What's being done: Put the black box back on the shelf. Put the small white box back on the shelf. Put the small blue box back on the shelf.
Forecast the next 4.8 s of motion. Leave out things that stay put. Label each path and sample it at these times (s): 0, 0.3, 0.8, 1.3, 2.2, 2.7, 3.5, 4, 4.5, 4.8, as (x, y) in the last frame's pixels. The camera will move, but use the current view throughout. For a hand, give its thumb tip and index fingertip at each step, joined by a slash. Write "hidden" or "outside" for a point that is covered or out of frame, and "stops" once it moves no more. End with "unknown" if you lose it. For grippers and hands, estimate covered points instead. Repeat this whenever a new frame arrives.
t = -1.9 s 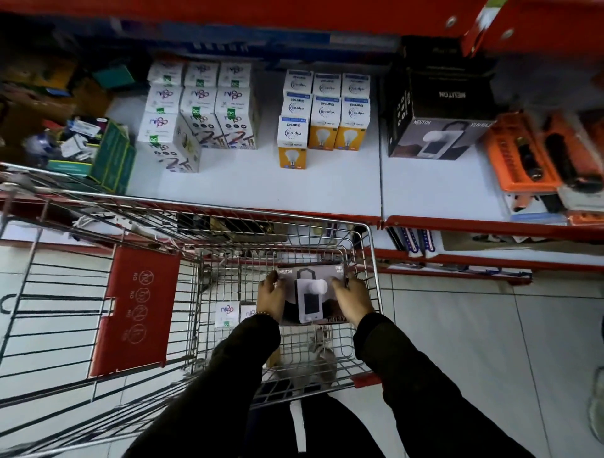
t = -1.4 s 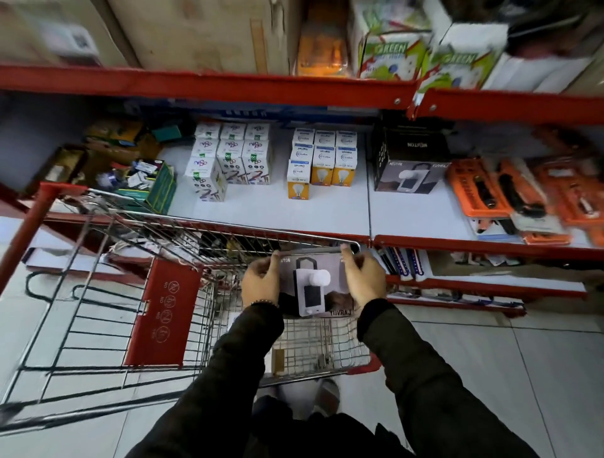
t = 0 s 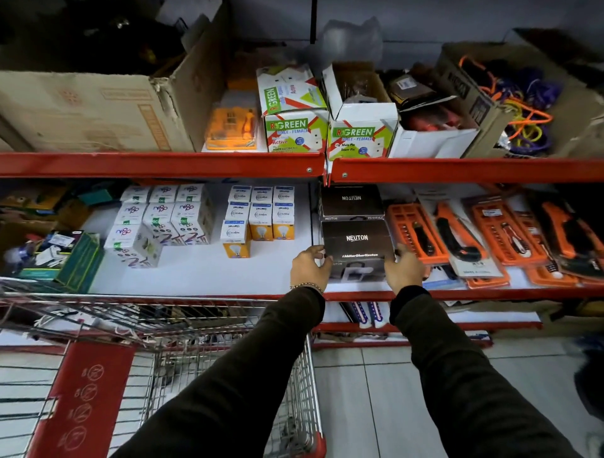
small white Nippo box: (172, 403) (172, 403) (173, 404) (173, 405) (155, 381) (137, 326) (159, 242) stops
small white Nippo box: (188, 404) (188, 404) (188, 404) (187, 405) (176, 378) (162, 330) (176, 241) (180, 242) (188, 246) (188, 246)
left hand: (330, 256)/(322, 247) (309, 270)/(307, 255) (213, 337)/(214, 319) (168, 416)/(176, 385) (151, 399)/(157, 360) (140, 345)/(136, 304) (148, 252)/(157, 224) (146, 254)/(154, 225) (150, 319)/(157, 293) (163, 394)/(174, 364)
right hand: (391, 257)/(395, 248) (353, 266)/(359, 248) (243, 337)/(247, 313) (197, 412)/(200, 378) (163, 401)/(186, 362) (158, 349)/(173, 305) (180, 245)/(180, 224) (179, 256)/(182, 232) (176, 309)/(180, 281) (183, 386)/(192, 353)

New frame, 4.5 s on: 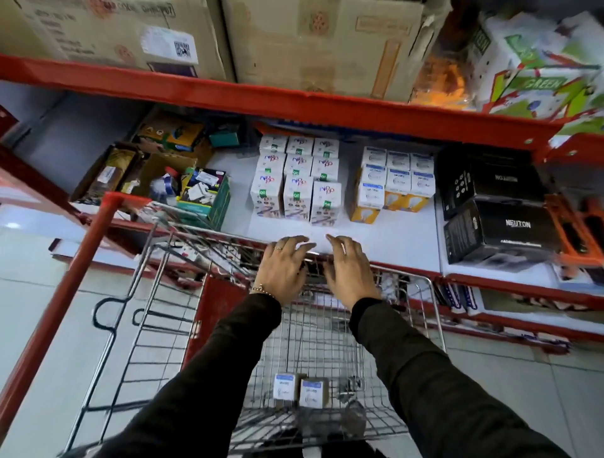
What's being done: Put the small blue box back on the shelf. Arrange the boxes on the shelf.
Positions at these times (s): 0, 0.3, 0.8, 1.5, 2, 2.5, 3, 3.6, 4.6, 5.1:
small blue, white and yellow bulb box: (285, 387) (285, 387) (290, 387) (306, 364) (354, 322) (415, 232) (407, 214) (398, 212) (399, 201) (397, 202)
small blue, white and yellow bulb box: (313, 393) (313, 393) (308, 390) (324, 367) (378, 323) (441, 240) (422, 217) (423, 217) (424, 205) (422, 206)
left hand: (304, 269)/(310, 245) (299, 338)/(304, 312) (285, 388)/(291, 362) (303, 380)/(305, 349) (359, 335)/(354, 311) (413, 246)/(417, 215) (397, 215)/(406, 195) (398, 208)/(387, 235) (385, 201)/(385, 226) (294, 195)/(291, 217)
right hand: (328, 264)/(331, 237) (316, 335)/(321, 306) (307, 398)/(312, 364) (323, 384)/(324, 357) (368, 350)/(376, 313) (440, 257)/(444, 221) (430, 221)/(425, 196) (434, 215)/(423, 227) (424, 207)/(411, 224) (353, 199)/(348, 208)

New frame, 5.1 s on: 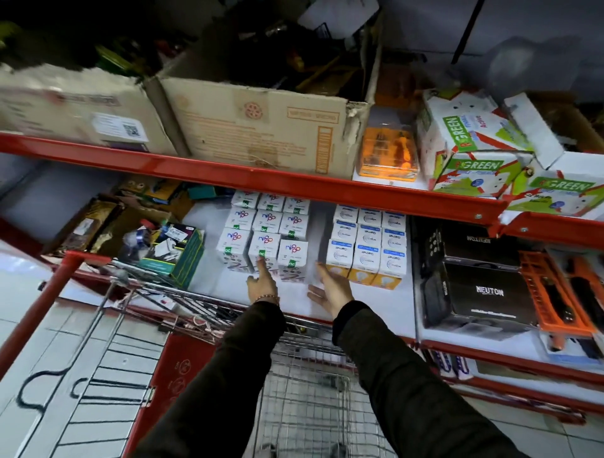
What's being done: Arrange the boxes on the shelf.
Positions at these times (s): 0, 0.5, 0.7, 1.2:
left hand: (258, 255)/(259, 275) (260, 251)/(264, 264) (261, 250)/(264, 263) (268, 257)/(265, 269)
right hand: (316, 263)/(314, 269) (293, 261)/(294, 263) (291, 259)/(291, 263) (306, 261)/(308, 263)

